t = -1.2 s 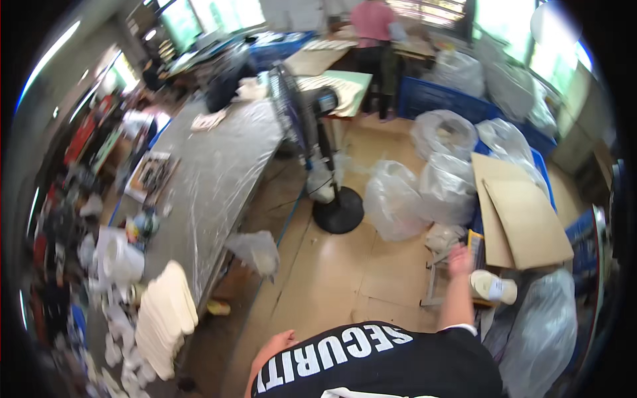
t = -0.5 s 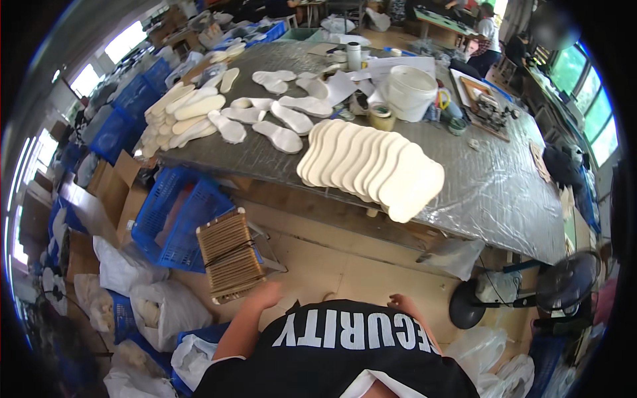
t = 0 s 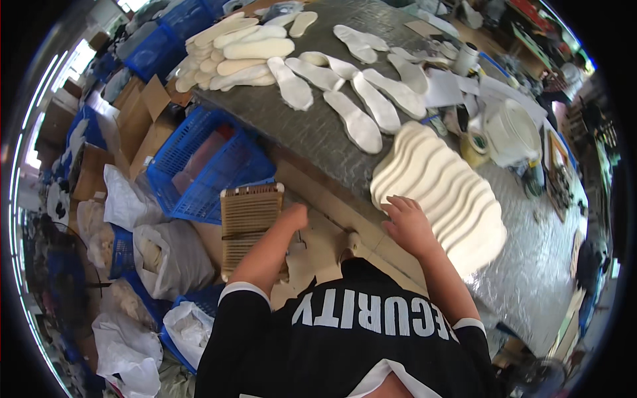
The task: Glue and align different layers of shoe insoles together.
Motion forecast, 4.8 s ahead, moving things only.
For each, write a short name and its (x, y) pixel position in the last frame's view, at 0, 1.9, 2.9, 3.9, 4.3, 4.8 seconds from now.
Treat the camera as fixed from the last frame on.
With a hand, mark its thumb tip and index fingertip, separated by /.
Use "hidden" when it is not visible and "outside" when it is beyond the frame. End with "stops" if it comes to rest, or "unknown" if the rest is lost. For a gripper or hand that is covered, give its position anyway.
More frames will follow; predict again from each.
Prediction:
left hand: (309, 218)/(304, 213) (295, 173)/(299, 167) (299, 169)/(302, 164) (248, 186)/(249, 183) (240, 186)/(240, 184) (239, 160)/(237, 160)
right hand: (385, 226)/(382, 206) (343, 216)/(346, 197) (344, 205)/(351, 189) (360, 189)/(369, 178) (358, 193)/(371, 178) (370, 164)/(374, 152)

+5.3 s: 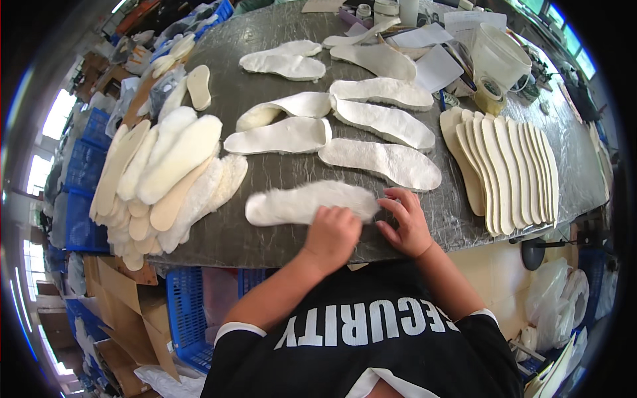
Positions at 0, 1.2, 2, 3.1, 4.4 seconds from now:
white fleece insole layer: (311, 203) (346, 225) (346, 225) (365, 207) (366, 207)
beige felt insole with a number mark: (548, 171) (548, 176) (389, 181) (349, 228) (345, 226)
left hand: (351, 229)/(348, 229) (296, 212)/(297, 207) (320, 129)/(391, 118) (323, 265)/(325, 222) (325, 258)/(327, 218)
right hand: (381, 221)/(380, 204) (551, 218)/(549, 214) (418, 266)/(411, 261) (395, 242)/(380, 228) (393, 243)/(380, 227)

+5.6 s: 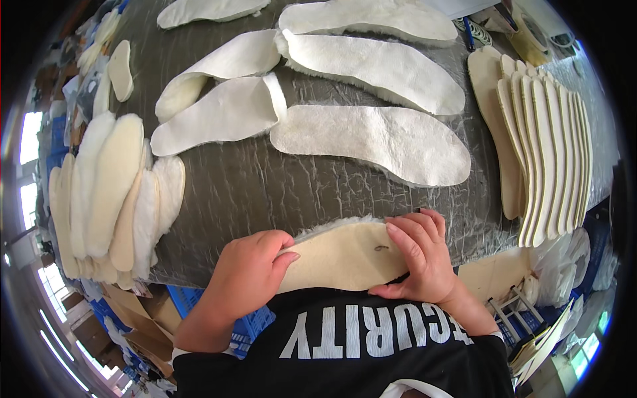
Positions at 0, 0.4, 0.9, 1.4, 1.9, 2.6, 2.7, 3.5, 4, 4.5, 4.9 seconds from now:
white fleece insole layer: (336, 224) (340, 212) (336, 214) (320, 208) (327, 240) (276, 240) (275, 240) (297, 243) (286, 249) (258, 232) (286, 252)
beige felt insole with a number mark: (338, 258) (345, 247) (336, 241) (335, 226) (352, 239) (327, 245) (327, 243) (338, 251) (328, 255) (307, 245) (330, 279)
left hand: (291, 256)/(286, 247) (301, 245)/(296, 236) (274, 242)/(276, 220) (271, 219)/(269, 206) (250, 217)/(259, 213) (279, 227)/(287, 230) (280, 228)/(288, 230) (278, 218)/(284, 223) (261, 227)/(268, 231) (259, 236)/(265, 241) (264, 223)/(264, 226)
right hand: (374, 289)/(384, 227) (375, 288)/(380, 224) (380, 273)/(365, 194) (389, 259)/(369, 197) (311, 270)/(271, 223) (318, 266)/(293, 219) (319, 263)/(291, 218) (334, 272)/(323, 220) (323, 276)/(303, 226) (304, 262)/(273, 221) (325, 303)/(324, 258)

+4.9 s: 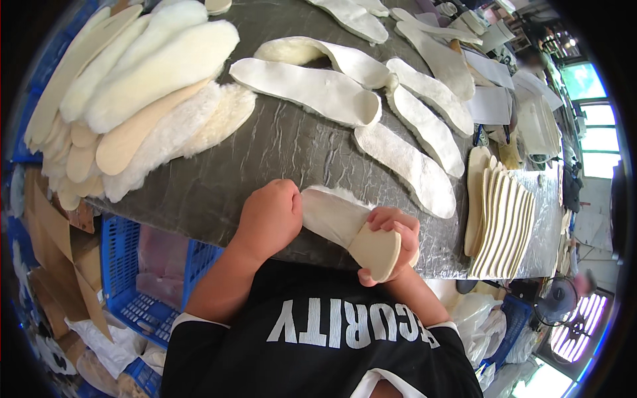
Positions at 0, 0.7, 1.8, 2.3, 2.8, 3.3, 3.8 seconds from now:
white fleece insole layer: (343, 219) (348, 211) (331, 188) (323, 239) (358, 264) (363, 281) (364, 271)
beige felt insole with a number mark: (376, 249) (386, 240) (338, 215) (329, 215) (360, 247) (370, 265) (371, 261)
left hand: (296, 196)/(292, 200) (280, 192)/(278, 196) (272, 201)/(277, 202) (262, 152)/(279, 162) (322, 215)/(334, 204) (339, 216)/(331, 201) (338, 230)/(342, 232)
right hand: (349, 278)/(390, 225) (361, 272)/(401, 211) (320, 261)/(353, 186) (342, 270)/(322, 184) (388, 286)/(320, 213) (407, 318)/(329, 236) (346, 207)/(329, 221)

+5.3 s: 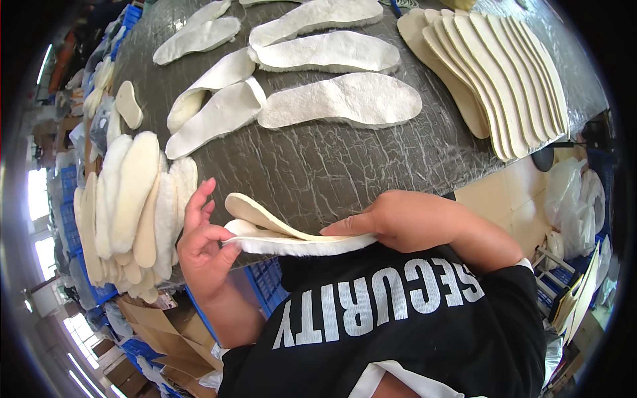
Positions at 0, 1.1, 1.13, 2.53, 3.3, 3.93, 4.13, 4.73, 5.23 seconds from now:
white fleece insole layer: (299, 247) (288, 256) (288, 256) (298, 260) (303, 251) (311, 247) (328, 242) (355, 240) (314, 248)
beige felt insole with a number mark: (291, 231) (279, 234) (278, 234) (282, 231) (287, 215) (294, 208) (300, 188) (313, 205) (308, 205)
left hand: (241, 243)/(230, 237) (253, 246)/(247, 245) (253, 246)/(246, 245) (285, 252)/(275, 246) (268, 234)/(262, 231) (279, 225)/(271, 227) (302, 227)/(296, 227) (323, 253)/(327, 254) (279, 218)/(271, 222)
right hand: (384, 237)/(325, 228) (318, 255)/(321, 245) (318, 258)/(319, 245) (299, 252)/(302, 239) (304, 241)/(315, 230) (310, 233)/(322, 226) (318, 209)/(321, 204) (307, 184)/(315, 191) (323, 248)/(284, 232)

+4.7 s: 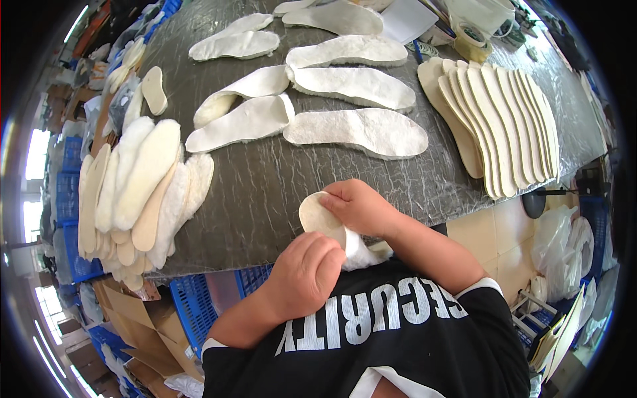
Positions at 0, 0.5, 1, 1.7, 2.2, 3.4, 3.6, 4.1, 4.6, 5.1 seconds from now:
white fleece insole layer: (356, 254) (324, 252) (314, 243) (269, 213) (260, 207) (297, 185) (291, 192) (297, 222) (269, 221) (288, 223)
beige felt insole with a number mark: (320, 219) (323, 214) (316, 209) (320, 213) (298, 206) (334, 187) (336, 186) (328, 201) (306, 205) (296, 231)
left hand: (328, 261)/(334, 260) (298, 220)/(292, 222) (285, 214)/(282, 216) (202, 190)/(206, 192) (208, 191)/(211, 194) (271, 242)/(270, 224) (277, 238)/(276, 232) (260, 235)/(269, 232) (267, 264)/(269, 256) (265, 275)/(267, 259)
right hand: (320, 199)/(323, 207) (334, 252)/(294, 237) (324, 286)/(286, 236) (333, 258)/(307, 218) (311, 235)/(297, 211) (401, 194)/(411, 174) (319, 261)/(326, 222) (348, 211)/(358, 212) (293, 279)/(290, 259) (306, 226)/(295, 205)

